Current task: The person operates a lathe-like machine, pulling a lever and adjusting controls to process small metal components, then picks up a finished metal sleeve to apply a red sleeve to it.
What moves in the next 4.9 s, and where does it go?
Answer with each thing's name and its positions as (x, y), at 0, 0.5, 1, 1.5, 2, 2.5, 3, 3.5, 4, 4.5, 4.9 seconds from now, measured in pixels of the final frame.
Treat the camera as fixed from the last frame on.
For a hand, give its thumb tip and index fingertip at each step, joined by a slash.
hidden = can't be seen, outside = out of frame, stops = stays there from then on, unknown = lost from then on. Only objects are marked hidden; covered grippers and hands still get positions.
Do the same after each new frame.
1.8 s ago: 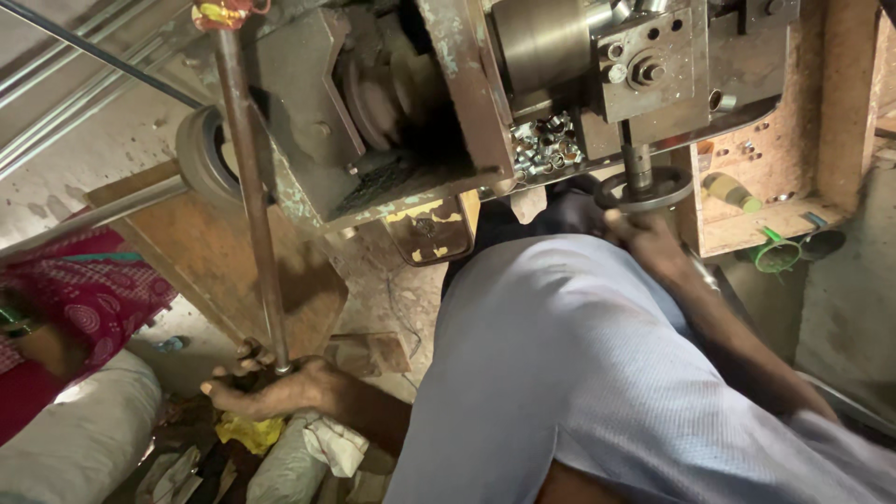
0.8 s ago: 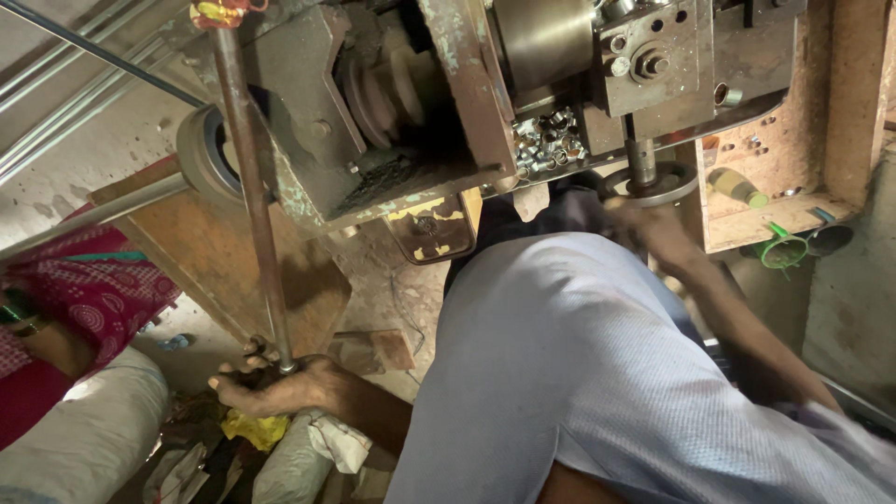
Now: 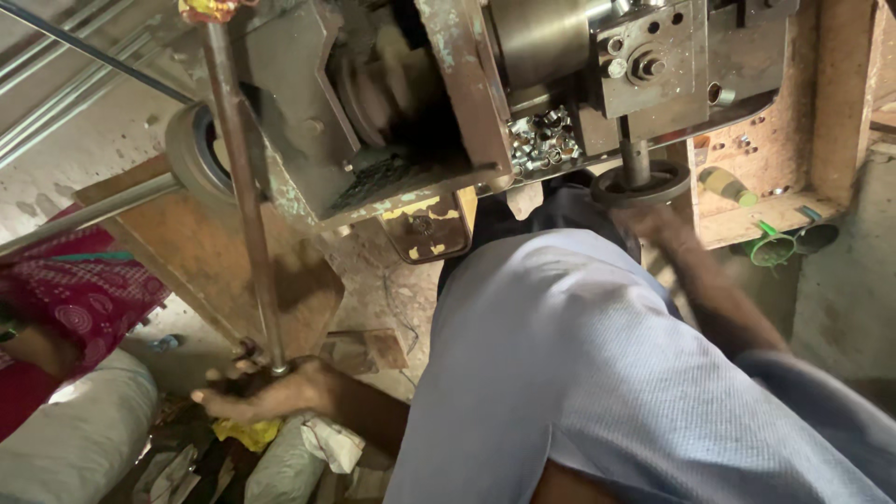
left hand: (200, 401)/(210, 375) (205, 391)/(210, 368) (208, 388)/(215, 367) (208, 390)/(218, 371) (219, 391)/(220, 370) (202, 393)/(208, 371) (202, 391)/(212, 373) (205, 394)/(209, 374) (196, 400)/(196, 380) (213, 409)/(210, 381) (188, 412)/(192, 387)
right hand: (603, 202)/(605, 200) (614, 217)/(609, 218) (729, 155)/(664, 167) (624, 191)/(609, 203) (597, 202)/(596, 199) (653, 209)/(644, 207) (710, 158)/(659, 170) (722, 149)/(658, 168) (651, 190)/(645, 185) (618, 193)/(612, 188) (643, 184)/(637, 174)

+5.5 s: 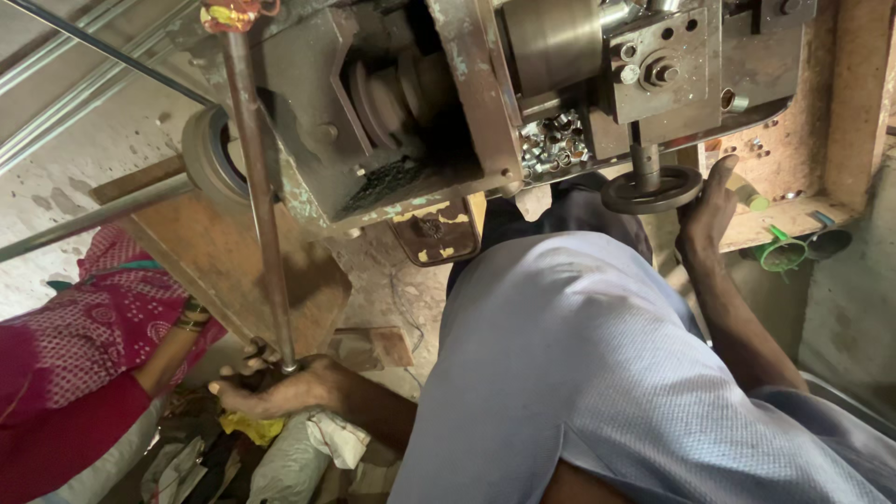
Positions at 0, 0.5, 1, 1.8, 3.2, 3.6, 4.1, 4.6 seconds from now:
left hand: (218, 394)/(224, 368) (251, 404)/(213, 388) (291, 364)/(216, 385) (203, 391)/(219, 366) (216, 388)/(227, 362) (225, 389)/(231, 363) (210, 394)/(222, 371) (211, 391)/(219, 372)
right hand: (736, 161)/(677, 182) (725, 169)/(673, 185) (650, 228)/(643, 231) (624, 205)/(628, 193) (681, 204)/(674, 212) (623, 204)/(621, 193) (627, 200)/(631, 186) (733, 166)/(677, 181)

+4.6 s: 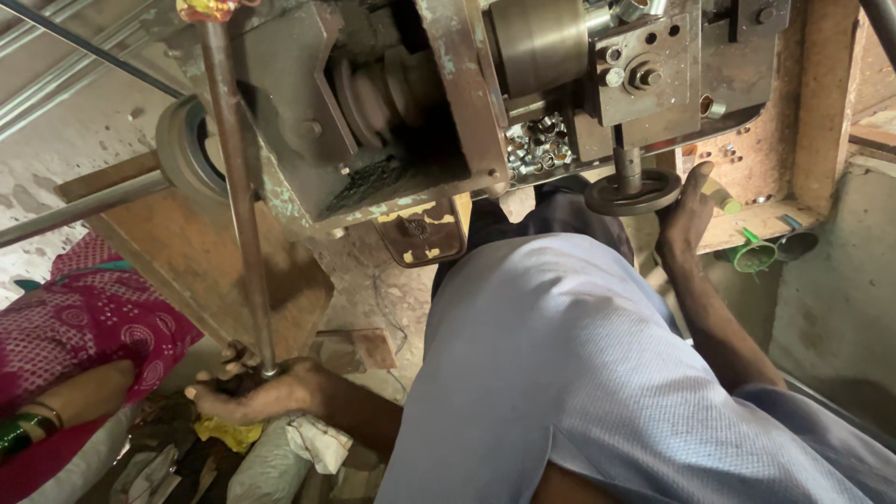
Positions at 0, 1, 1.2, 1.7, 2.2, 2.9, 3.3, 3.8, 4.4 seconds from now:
left hand: (191, 396)/(199, 376) (195, 393)/(207, 372) (238, 398)/(208, 386) (194, 397)/(202, 378) (189, 395)/(204, 377) (195, 393)/(202, 370) (189, 390)/(203, 368) (202, 400)/(203, 382) (197, 401)/(202, 375)
right hand: (713, 168)/(659, 183) (622, 231)/(625, 234) (613, 192)/(609, 192) (650, 193)/(644, 177) (711, 166)/(653, 177) (706, 167)/(643, 181) (659, 194)/(645, 185) (603, 200)/(609, 191) (653, 191)/(631, 207)

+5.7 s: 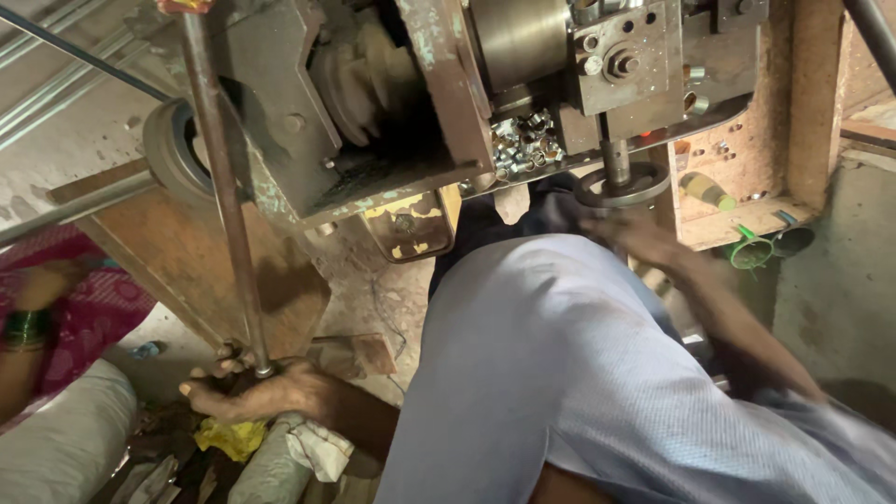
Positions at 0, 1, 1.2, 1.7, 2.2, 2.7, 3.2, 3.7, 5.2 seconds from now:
long steel lever: (228, 189) (227, 187) (231, 182) (224, 188) (232, 186) (229, 187) (235, 192) (236, 190) (270, 206)
round metal handwheel: (622, 183) (617, 183) (623, 184) (619, 182) (623, 184) (622, 183) (628, 189) (630, 188) (638, 165)
left hand: (193, 394)/(200, 373) (178, 395)/(189, 373) (180, 395)/(188, 368) (186, 402)/(195, 373) (178, 399)/(195, 373) (178, 405)/(188, 376) (185, 400)/(188, 381) (187, 401)/(193, 376) (195, 398)/(211, 376)
right hand: (597, 229)/(594, 222) (644, 180)/(624, 179) (703, 159)/(646, 170) (703, 150)/(639, 172) (641, 209)/(645, 210) (584, 206)/(579, 197) (609, 209)/(605, 217) (714, 160)/(656, 172) (596, 196)/(592, 195)

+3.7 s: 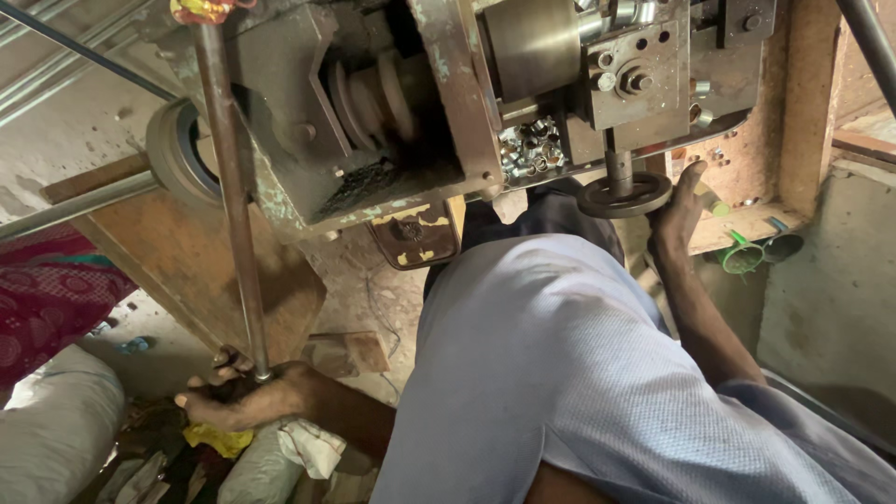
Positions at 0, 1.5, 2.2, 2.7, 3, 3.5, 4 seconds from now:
long steel lever: (232, 195) (269, 212) (246, 204) (237, 200) (230, 199) (244, 207) (232, 202)
round metal handwheel: (624, 195) (632, 172) (626, 201) (620, 198) (616, 189) (618, 194) (615, 196)
left hand: (182, 409)/(187, 383) (191, 406)/(207, 383) (264, 353)/(200, 408) (187, 410)/(203, 379) (196, 415)/(211, 374) (257, 391)/(217, 399) (178, 406)/(198, 381)
right hand: (707, 169)/(650, 179) (591, 202)/(586, 200) (708, 178)/(646, 184) (670, 190)/(631, 192) (619, 189)/(617, 183) (603, 196)/(601, 188) (593, 225)/(583, 209)

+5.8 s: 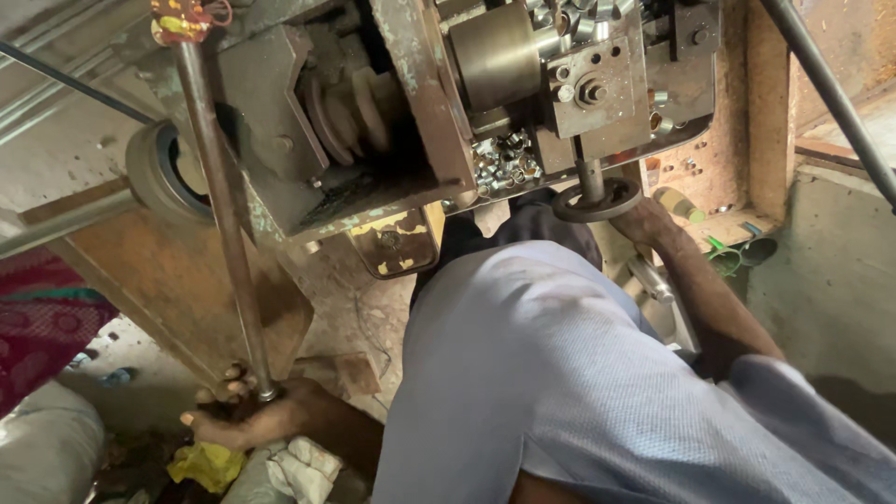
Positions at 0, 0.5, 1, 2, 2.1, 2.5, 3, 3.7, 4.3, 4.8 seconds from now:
left hand: (182, 422)/(205, 392) (148, 425)/(178, 402) (161, 427)/(178, 399) (177, 419)/(175, 399) (191, 419)/(184, 401) (176, 429)/(164, 402) (158, 429)/(169, 403) (153, 430)/(161, 402) (197, 417)/(179, 405) (159, 424)/(172, 398)
right hand: (586, 207)/(585, 197) (583, 209)/(589, 195) (672, 172)/(627, 184) (572, 237)/(568, 231) (558, 220)/(564, 206) (580, 232)/(577, 231) (627, 193)/(600, 206) (610, 203)/(590, 217) (560, 220)/(562, 215) (609, 219)/(599, 222)

